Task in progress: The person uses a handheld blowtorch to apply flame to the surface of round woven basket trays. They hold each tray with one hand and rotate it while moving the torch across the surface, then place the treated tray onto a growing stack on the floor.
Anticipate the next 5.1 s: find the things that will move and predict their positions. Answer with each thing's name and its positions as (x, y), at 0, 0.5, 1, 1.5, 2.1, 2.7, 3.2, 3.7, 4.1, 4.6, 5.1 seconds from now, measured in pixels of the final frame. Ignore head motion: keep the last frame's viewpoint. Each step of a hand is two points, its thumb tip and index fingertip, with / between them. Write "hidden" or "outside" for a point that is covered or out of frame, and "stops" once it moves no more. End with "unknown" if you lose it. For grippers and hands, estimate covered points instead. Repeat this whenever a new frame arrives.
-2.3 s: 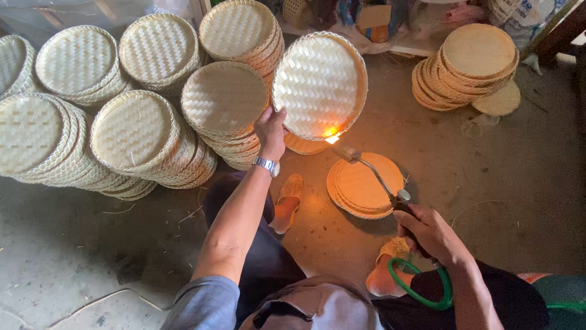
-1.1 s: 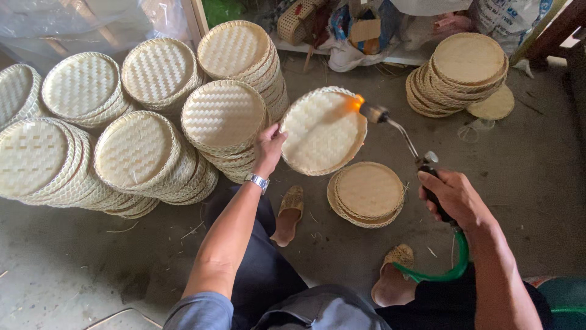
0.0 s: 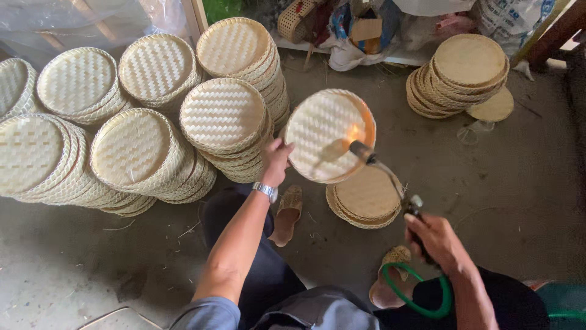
gas blowtorch with green hose: (407, 204) (428, 175) (441, 167) (432, 176) (396, 196) (393, 206) (400, 198) (409, 186) (415, 182) (421, 182) (429, 182)
round woven bamboo tray: (330, 136) (353, 144) (378, 176) (369, 207) (341, 154) (310, 108) (312, 117) (314, 119) (315, 122) (318, 132) (321, 133)
left hand: (294, 144)/(294, 141) (322, 178)/(321, 171) (321, 171)/(303, 154) (338, 163)/(339, 160) (309, 152)/(306, 155) (280, 134)/(277, 133) (278, 139)/(276, 140) (279, 141)/(278, 138) (279, 139)/(278, 138) stops
right hand: (408, 216)/(409, 236) (411, 183)/(411, 188) (423, 189)/(430, 190) (420, 198)/(429, 200) (396, 208)/(397, 225) (393, 219)/(397, 236) (400, 209)/(407, 227) (411, 199)/(415, 218) (415, 194)/(418, 214) (422, 193)/(423, 214) (432, 194)/(429, 213)

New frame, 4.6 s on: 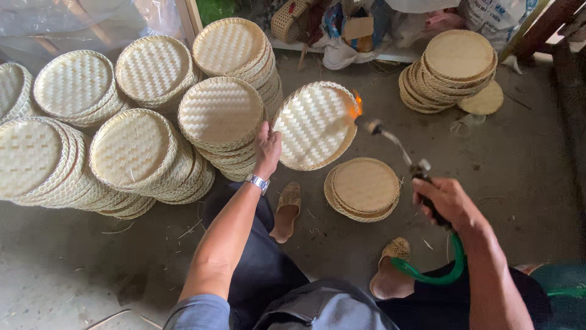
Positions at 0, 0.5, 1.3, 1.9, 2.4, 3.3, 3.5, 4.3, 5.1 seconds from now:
gas blowtorch with green hose: (416, 171) (423, 170) (413, 185) (419, 189) (433, 199) (391, 194) (405, 188) (386, 197) (402, 199)
round woven bamboo tray: (315, 126) (318, 127) (325, 139) (332, 174) (343, 201) (333, 147) (329, 145) (323, 123) (300, 106)
left hand: (278, 132)/(278, 131) (280, 131)/(279, 130) (292, 132)/(286, 118) (317, 162)/(323, 154) (324, 197)/(332, 189) (308, 140)/(313, 148) (303, 140)/(310, 147) (295, 131)/(298, 130) (261, 125)/(267, 118)
right hand: (417, 181)/(418, 201) (426, 181)/(424, 200) (412, 194)/(412, 212) (416, 198)/(414, 216) (430, 209)/(425, 224) (393, 207)/(398, 225) (402, 200)/(404, 218) (390, 211)/(394, 230) (406, 213)/(408, 231)

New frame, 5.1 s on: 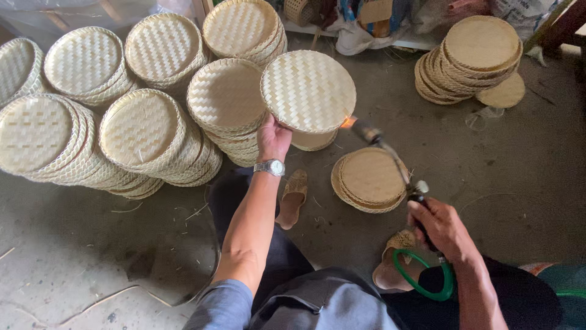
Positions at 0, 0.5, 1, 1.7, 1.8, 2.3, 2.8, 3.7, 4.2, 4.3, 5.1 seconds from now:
gas blowtorch with green hose: (412, 192) (422, 193) (435, 190) (448, 187) (444, 189) (447, 175) (440, 176) (437, 192) (466, 158) (466, 159) (483, 174)
round woven bamboo tray: (309, 92) (313, 92) (320, 94) (323, 116) (323, 118) (329, 131) (338, 136) (335, 116) (315, 112) (315, 112) (306, 118)
left hand: (268, 110)/(274, 103) (263, 103)/(270, 97) (263, 90)/(270, 87) (275, 95)/(281, 94) (278, 97)/(284, 95) (305, 113)/(312, 111) (321, 127)/(329, 124) (313, 115)/(317, 112) (326, 136)/(326, 137) (324, 142)/(325, 143) (303, 148)/(298, 155)
right hand: (415, 206)/(415, 225) (429, 205)/(429, 227) (440, 202)/(439, 225) (458, 199)/(445, 205) (449, 198)/(447, 220) (451, 186)/(447, 209) (445, 185)/(445, 208) (438, 205)/(442, 226) (466, 170)/(466, 188) (465, 167)/(464, 185) (482, 185)/(482, 200)

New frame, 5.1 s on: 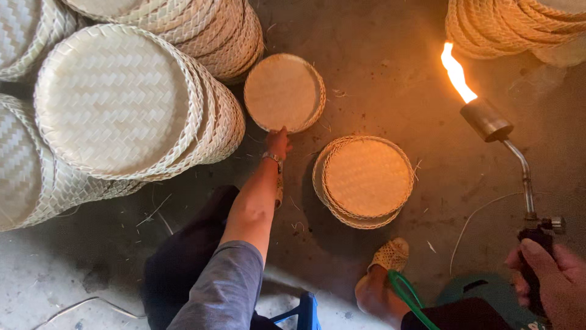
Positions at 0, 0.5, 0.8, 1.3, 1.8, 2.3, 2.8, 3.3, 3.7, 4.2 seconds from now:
gas blowtorch with green hose: (533, 225) (505, 214) (523, 230) (523, 240) (541, 261) (405, 304) (394, 314) (443, 311) (470, 306) (476, 300)
round woven bamboo tray: (284, 93) outside stops
round woven bamboo tray: (368, 177) (368, 177) (361, 193) (354, 190) (361, 160) (286, 63) (278, 62) (294, 84) (306, 96) (312, 125)
left hand: (286, 125)/(281, 130) (324, 187)/(316, 167) (323, 197)/(316, 179) (324, 189)/(318, 182) (328, 165)/(329, 162) (258, 120)/(252, 113) (236, 128)/(234, 113) (233, 135)/(234, 114) (238, 132)/(239, 118) (237, 137)/(237, 119)
right hand: (527, 245)/(520, 262) (504, 237)/(494, 257) (518, 253)/(507, 274) (510, 261)/(504, 285) (528, 285)/(515, 296) outside outside outside (464, 329)/outside (471, 317)/outside

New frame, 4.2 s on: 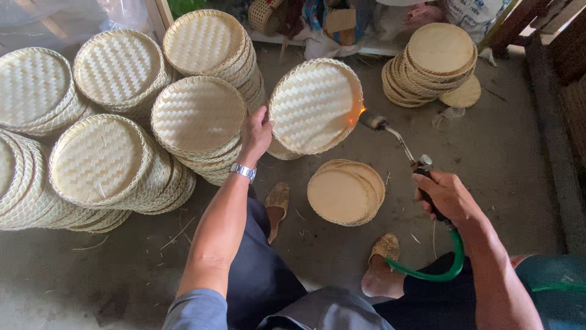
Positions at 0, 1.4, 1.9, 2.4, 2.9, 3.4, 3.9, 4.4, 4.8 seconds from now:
gas blowtorch with green hose: (417, 166) (402, 156) (388, 173) (419, 168) (430, 158) (453, 161) (447, 172) (383, 208) (400, 193)
round woven bamboo tray: (316, 106) (319, 125) (322, 123) (327, 104) (364, 130) (373, 172) (350, 173) (323, 101) (310, 93)
left hand: (273, 119)/(273, 109) (279, 124)/(283, 111) (287, 127)/(289, 115) (288, 130)/(289, 120) (320, 173)/(319, 163) (327, 144)/(317, 121) (318, 144)/(317, 146) (284, 118)/(283, 119) (270, 118)/(268, 115)
right hand: (417, 176)/(420, 197) (401, 168)/(401, 185) (386, 181)/(387, 200) (406, 177)/(406, 188) (408, 166)/(413, 171) (431, 183)/(440, 182) (445, 178)/(435, 195) (386, 219)/(391, 235) (401, 206)/(401, 224)

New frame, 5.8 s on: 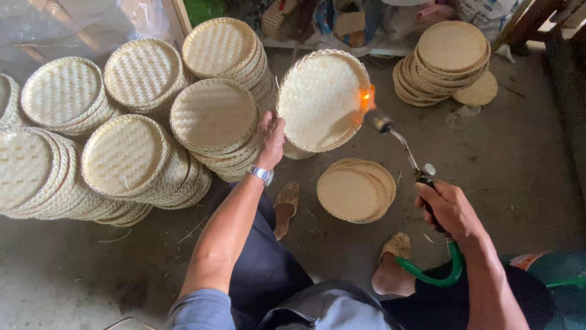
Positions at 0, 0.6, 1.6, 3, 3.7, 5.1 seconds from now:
gas blowtorch with green hose: (421, 174) (422, 165) (392, 153) (430, 159) (401, 183) (391, 199)
round woven bamboo tray: (323, 101) (325, 110) (344, 118) (363, 151) (328, 131) (295, 99)
left hand: (283, 119)/(280, 120) (284, 123)/(281, 127) (303, 129)/(304, 127) (347, 187)/(342, 188) (303, 136)/(305, 132) (261, 121)/(262, 117)
right hand: (420, 185)/(420, 205) (424, 176)/(421, 196) (395, 169)/(392, 185) (422, 168)/(417, 176) (402, 198)/(402, 215) (393, 212)/(395, 228)

